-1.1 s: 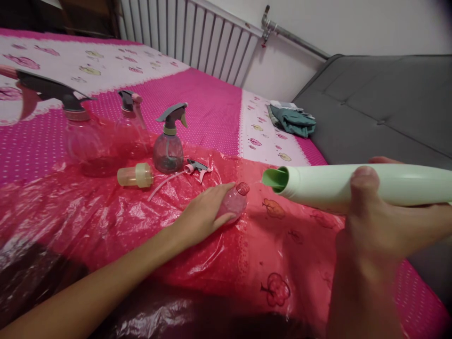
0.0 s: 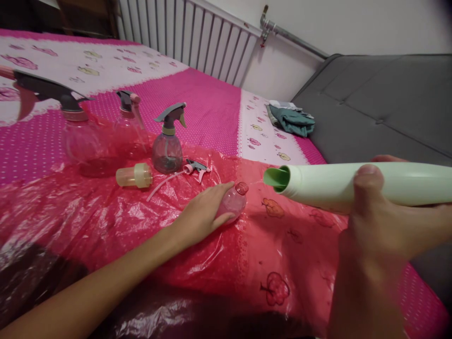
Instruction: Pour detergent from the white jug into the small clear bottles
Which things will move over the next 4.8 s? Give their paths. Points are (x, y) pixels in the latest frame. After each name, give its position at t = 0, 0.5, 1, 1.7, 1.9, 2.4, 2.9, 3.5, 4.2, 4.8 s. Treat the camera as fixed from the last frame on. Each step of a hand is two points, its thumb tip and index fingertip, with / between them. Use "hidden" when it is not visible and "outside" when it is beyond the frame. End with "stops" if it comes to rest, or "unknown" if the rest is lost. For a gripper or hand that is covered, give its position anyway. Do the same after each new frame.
right hand: (361, 173)/(425, 187) (360, 172)/(422, 183) (355, 173)/(415, 180) (354, 175)/(400, 176) (354, 173)/(394, 174) (353, 174)/(402, 177) (353, 174)/(400, 178) (353, 174)/(403, 176) (353, 172)/(404, 176) (354, 174)/(400, 175)

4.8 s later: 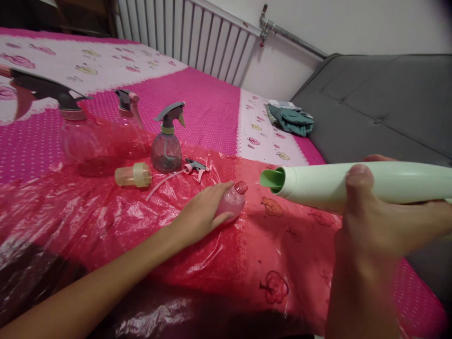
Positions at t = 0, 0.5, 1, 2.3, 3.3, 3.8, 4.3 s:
white detergent jug: (387, 186) (387, 185) hidden (386, 184) (381, 184) (369, 191) hidden

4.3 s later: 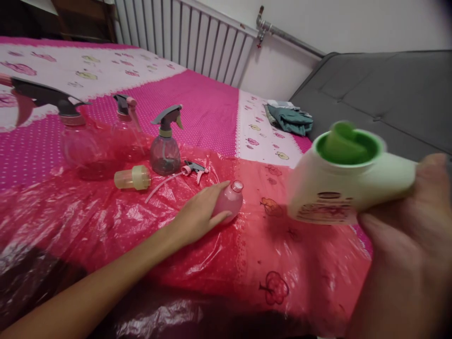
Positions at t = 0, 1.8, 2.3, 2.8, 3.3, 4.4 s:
small round clear pink bottle: (229, 202) (223, 176) (223, 163) (224, 165) (231, 178) (226, 180)
left hand: (229, 211)/(230, 184) (232, 166)/(227, 158) (234, 147)/(231, 140) (235, 150)/(231, 143) (242, 167)/(239, 159) (239, 171)/(236, 164)

